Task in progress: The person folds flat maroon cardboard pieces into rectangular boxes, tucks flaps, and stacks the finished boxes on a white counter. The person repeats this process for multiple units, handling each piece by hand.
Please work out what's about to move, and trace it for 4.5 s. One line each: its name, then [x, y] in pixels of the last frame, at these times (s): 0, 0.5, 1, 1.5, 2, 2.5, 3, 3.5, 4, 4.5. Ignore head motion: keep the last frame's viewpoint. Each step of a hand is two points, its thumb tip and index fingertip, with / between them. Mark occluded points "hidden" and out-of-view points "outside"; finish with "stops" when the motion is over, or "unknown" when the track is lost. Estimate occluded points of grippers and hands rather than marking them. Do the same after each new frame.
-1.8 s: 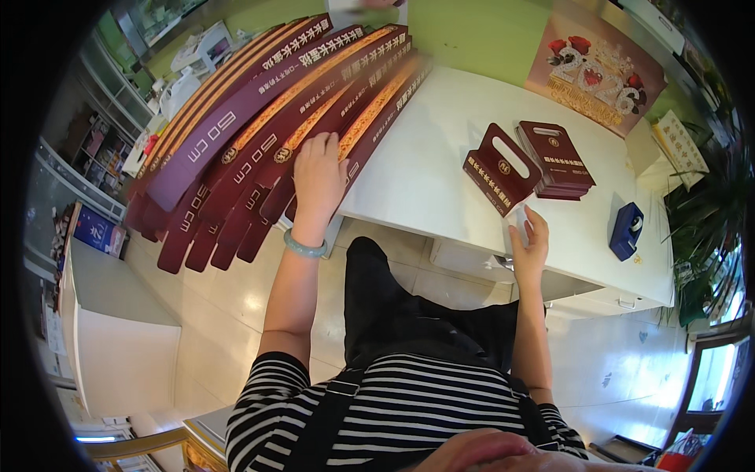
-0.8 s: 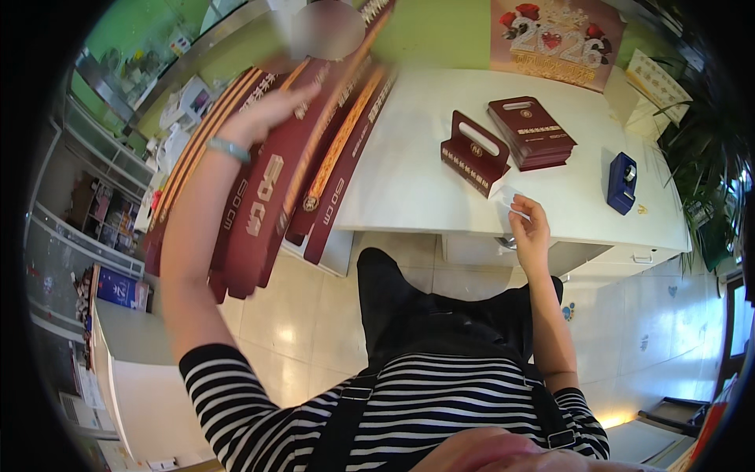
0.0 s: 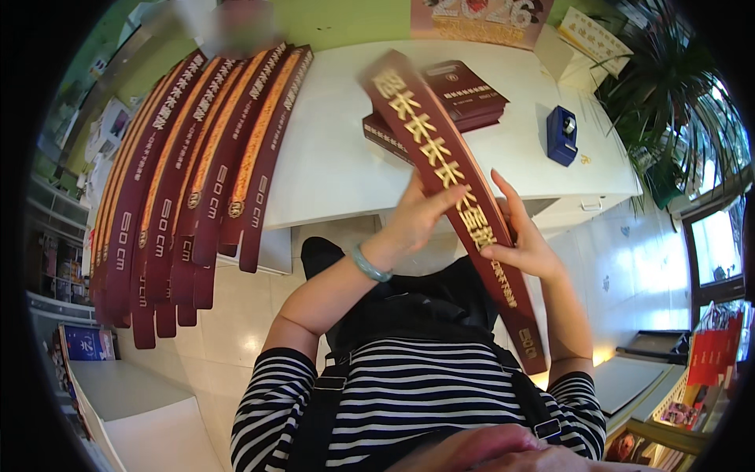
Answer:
long maroon egg tart box: [462, 195] [503, 207] [491, 245] [512, 277] [484, 257] [471, 249] [464, 248] [445, 210] [375, 103] [375, 103]
maroon cardboard handle sleeve: [382, 132] [400, 127] [392, 115] [392, 115] [374, 117] [375, 120] [380, 123] [421, 155] [399, 72] [399, 72]
maroon cardboard handle sleeve: [462, 87] [462, 87] [462, 87] [462, 87] [462, 87] [462, 87] [462, 87] [462, 87] [456, 86] [447, 87]
left hand: [457, 188]/[449, 154] [375, 114]/[366, 114] [352, 114]/[363, 111] [341, 109]/[353, 100] [337, 112]/[344, 106] [334, 108]/[348, 95] [336, 101]/[347, 87] [393, 141]/[389, 137] [383, 139]/[348, 117] [387, 158]/[374, 124]
right hand: [483, 254]/[490, 179] [510, 262]/[528, 209] [509, 289]/[504, 242] [502, 295]/[495, 249] [502, 293]/[487, 256] [500, 291]/[484, 249] [492, 288]/[474, 251] [473, 263]/[476, 205] [439, 114]/[457, 94] [462, 117]/[458, 105]

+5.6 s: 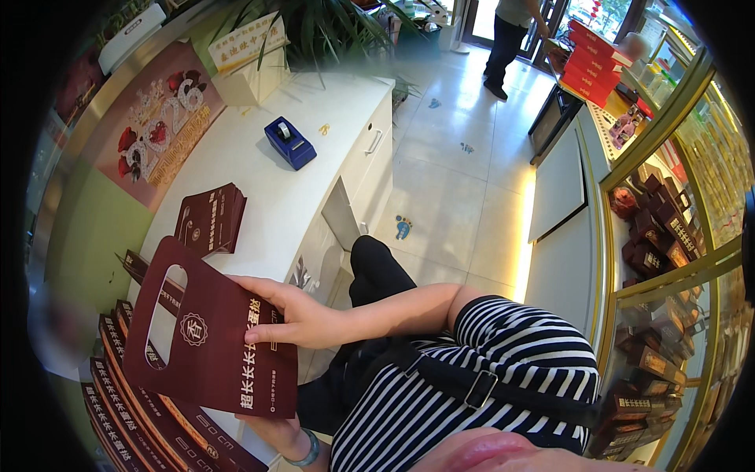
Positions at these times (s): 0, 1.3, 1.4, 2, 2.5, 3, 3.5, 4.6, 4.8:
maroon cardboard handle sleeve: [215, 333] [265, 386] [266, 386] [244, 393] [221, 399] [240, 354] [236, 360] [233, 360] [235, 370]
left hand: [243, 410]/[229, 368] [259, 390]/[211, 370] [262, 388]/[210, 367] [266, 370]/[222, 364] [233, 388]/[224, 394] [258, 382]/[210, 357] [252, 368]/[233, 362] [230, 357]/[220, 349] [236, 356]/[229, 352]
right hand: [247, 342]/[223, 280] [315, 331]/[306, 326] [314, 330]/[304, 325] [270, 360]/[248, 352] [268, 280]/[256, 269] [278, 310]/[267, 304] [281, 312]/[275, 304] [287, 336]/[266, 287] [283, 338]/[254, 285]

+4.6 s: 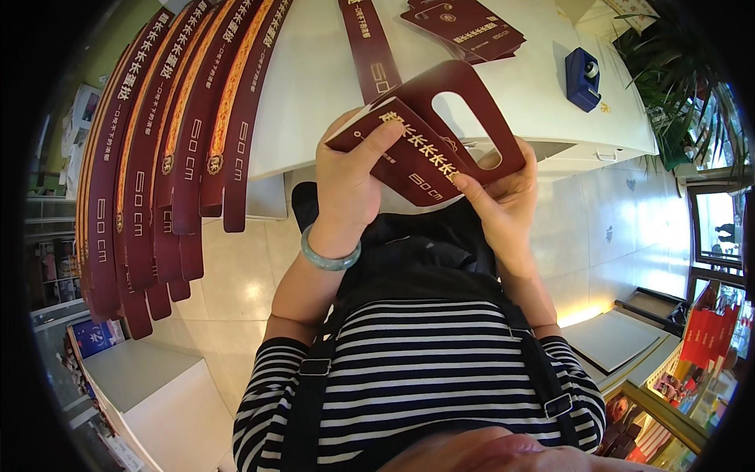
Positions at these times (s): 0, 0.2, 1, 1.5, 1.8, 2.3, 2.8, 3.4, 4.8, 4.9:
long maroon egg tart box: [365, 27] [365, 27] [365, 27] [365, 27] [365, 27] [365, 27] [365, 27] [367, 35] [384, 35] [384, 35]
maroon cardboard handle sleeve: [427, 139] [418, 148] [483, 146] [479, 148] [460, 148] [477, 159] [430, 132] [289, 154] [295, 96] [295, 96]
left hand: [398, 127]/[390, 107] [407, 134]/[398, 121] [442, 208]/[440, 140] [436, 193]/[431, 125] [431, 167]/[404, 105] [437, 194]/[419, 121] [398, 133]/[390, 110] [246, 179]/[238, 154] [261, 149]/[230, 120] [250, 155]/[216, 126]
right hand: [455, 179]/[496, 132] [453, 177]/[496, 118] [467, 175]/[492, 165] [460, 174]/[478, 168] [462, 167]/[476, 165] [455, 180]/[468, 175] [443, 176]/[456, 135] [367, 123]/[377, 59] [377, 144]/[394, 95] [375, 146]/[392, 96]

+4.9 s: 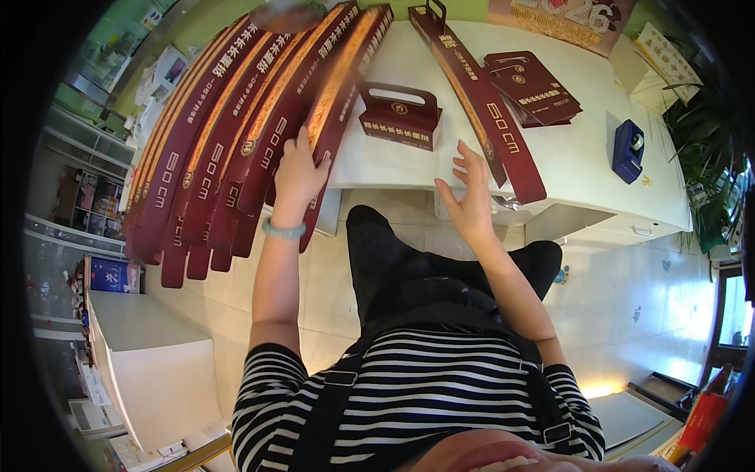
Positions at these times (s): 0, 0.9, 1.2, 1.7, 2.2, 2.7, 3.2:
maroon cardboard handle sleeve: [400, 118] [400, 118] [400, 118] [400, 118] [415, 119] [369, 125] [379, 121]
long maroon egg tart box: [336, 106] [461, 197] [509, 209] [517, 226] [539, 227] [493, 243] [488, 242]
left hand: [326, 162]/[302, 127] [449, 184]/[442, 149] [407, 143]/[380, 116] [393, 108]/[393, 116] [375, 120]/[389, 119] [327, 113]/[346, 100] [316, 92]/[334, 76]
right hand: [438, 183]/[461, 142] [491, 308]/[517, 225] [511, 284]/[526, 221] [531, 274]/[535, 235] [549, 281]/[549, 246] [528, 291]/[510, 256] [516, 291]/[506, 258]

